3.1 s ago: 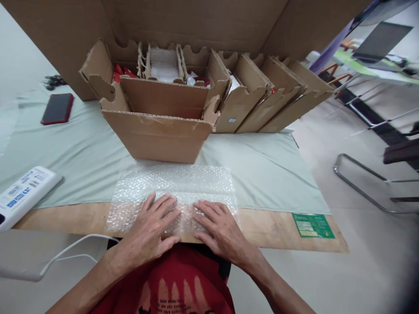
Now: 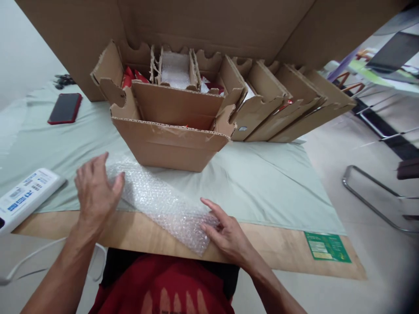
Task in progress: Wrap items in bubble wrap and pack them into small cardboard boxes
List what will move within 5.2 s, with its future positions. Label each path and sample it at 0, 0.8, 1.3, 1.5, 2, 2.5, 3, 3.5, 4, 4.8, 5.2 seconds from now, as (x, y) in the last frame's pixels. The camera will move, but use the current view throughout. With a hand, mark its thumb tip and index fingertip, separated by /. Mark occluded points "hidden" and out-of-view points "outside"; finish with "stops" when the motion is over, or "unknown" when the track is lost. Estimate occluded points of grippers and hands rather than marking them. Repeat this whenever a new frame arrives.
large bubble wrap sheet: (164, 201) (132, 185) (125, 182) (130, 183) (131, 188) (131, 187) (130, 188) (129, 188) stops
left hand: (121, 169)/(111, 153) (144, 224)/(135, 197) (145, 220)/(150, 209) (145, 222)/(152, 210) (139, 228)/(142, 216) (143, 229)/(150, 218) (143, 223)/(149, 220) (139, 221)/(146, 219) (142, 219)/(146, 222) (137, 217)/(140, 218) (134, 211)/(138, 209)
right hand: (205, 224)/(198, 200) (158, 191)/(149, 179) (146, 183)/(142, 170) (160, 183)/(158, 176) (157, 191)/(152, 182) (154, 194)/(150, 182) (155, 189)/(152, 180) (151, 203)/(147, 191) (154, 213)/(147, 201) (151, 211)/(148, 203) (156, 195)/(153, 193)

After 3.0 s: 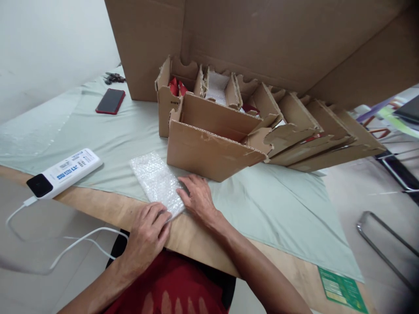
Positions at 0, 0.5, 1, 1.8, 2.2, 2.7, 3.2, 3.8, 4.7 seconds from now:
large bubble wrap sheet: (158, 184) (159, 183) (161, 183) (160, 182) (160, 180) (158, 180) (162, 190) (164, 196) (163, 190)
left hand: (166, 219)/(172, 217) (164, 215)/(171, 216) (166, 214)/(170, 218) (163, 212)/(166, 213) (162, 206)/(165, 204) (156, 197)/(161, 195) (156, 207)/(158, 203) (157, 206)/(158, 196) (166, 201)/(168, 195)
right hand: (178, 189)/(175, 181) (175, 202)/(172, 190) (176, 212)/(172, 199) (175, 209)/(173, 202) (179, 195)/(177, 193) (177, 201)/(173, 195) (178, 197)/(173, 197) (175, 201)/(172, 195) (173, 199)/(172, 191)

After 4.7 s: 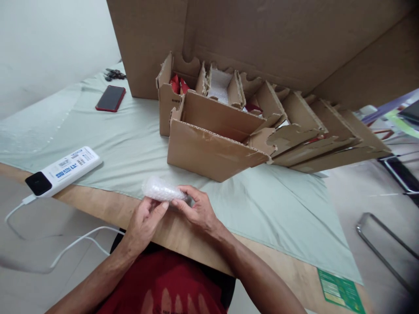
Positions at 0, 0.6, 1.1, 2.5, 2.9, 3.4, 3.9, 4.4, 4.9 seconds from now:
large bubble wrap sheet: (164, 190) (175, 199) (193, 210) (235, 142) (229, 143) (228, 142) (232, 143) (235, 143) (229, 166)
small cardboard box with red snack packets: (214, 140) (214, 140) (214, 140) (215, 148) (217, 145) (216, 144) (213, 144) (212, 144) (201, 175)
left hand: (166, 201)/(168, 194) (171, 206)/(172, 193) (183, 218)/(190, 219) (173, 151)/(186, 147) (175, 150)/(188, 146) (176, 150)/(188, 147) (175, 147)/(174, 124) (185, 144)/(177, 124) (177, 182)/(166, 167)
right hand: (174, 199)/(173, 191) (176, 210)/(177, 183) (194, 214)/(189, 185) (240, 137)/(242, 140) (235, 141)/(232, 145) (232, 141)/(229, 144) (242, 136)/(239, 138) (238, 171)/(246, 152) (231, 202)/(240, 175)

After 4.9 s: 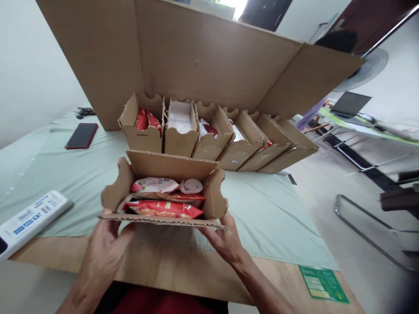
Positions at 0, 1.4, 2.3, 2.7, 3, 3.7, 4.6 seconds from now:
large bubble wrap sheet: (191, 186) (152, 183) (105, 134) (115, 122) (115, 119) (115, 119) hidden
small cardboard box with red snack packets: (167, 199) (129, 187) (91, 146) (107, 132) stops
left hand: (140, 213)/(132, 198) (124, 215)/(101, 191) (85, 171)/(82, 160) (101, 153)/(98, 142) (110, 158)/(95, 141) (139, 215)/(140, 199) (187, 209)/(187, 204)
right hand: (196, 220)/(203, 191) (160, 204)/(164, 184) (137, 196)/(129, 181) (137, 195)/(129, 185) (137, 194)/(130, 186) (137, 193)/(133, 193) (175, 257)/(171, 256)

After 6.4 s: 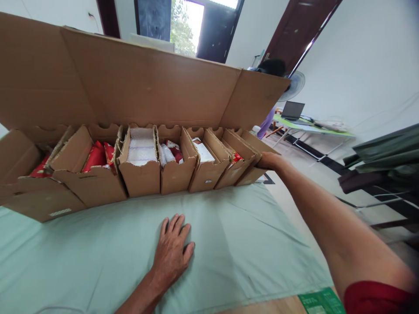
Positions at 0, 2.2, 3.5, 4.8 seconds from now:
small bubble wrap pouch: hidden (162, 241) (185, 299) (185, 299)
small bubble wrap pouch: hidden hidden (175, 235) (170, 264)
left hand: (188, 241)/(190, 227) (150, 232)/(152, 230) (170, 297)/(164, 257) (152, 253)/(148, 240)
right hand: (249, 163)/(253, 160) (222, 155)/(224, 151) (203, 247)/(198, 242) outside/(221, 276)

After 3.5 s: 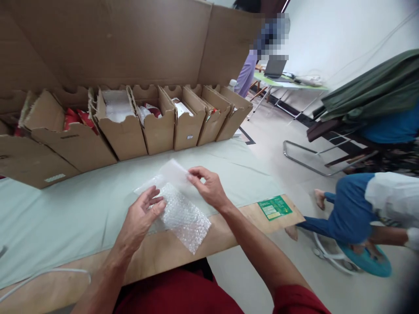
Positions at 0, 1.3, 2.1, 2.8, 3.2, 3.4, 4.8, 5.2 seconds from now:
small bubble wrap pouch: (167, 177) (167, 198) (118, 200) stops
small bubble wrap pouch: (144, 113) (144, 113) (144, 113) (149, 108) (154, 105) (148, 201) (157, 194) (157, 194)
left hand: (167, 204)/(160, 189) (150, 187)/(145, 182) (130, 208)/(122, 191) (136, 218)/(143, 202) (137, 204)/(127, 184) (149, 203)/(142, 186) (157, 218)/(160, 205) (160, 220)/(160, 202)
right hand: (188, 176)/(185, 175) (203, 214)/(205, 195) (191, 148)/(188, 143) unknown

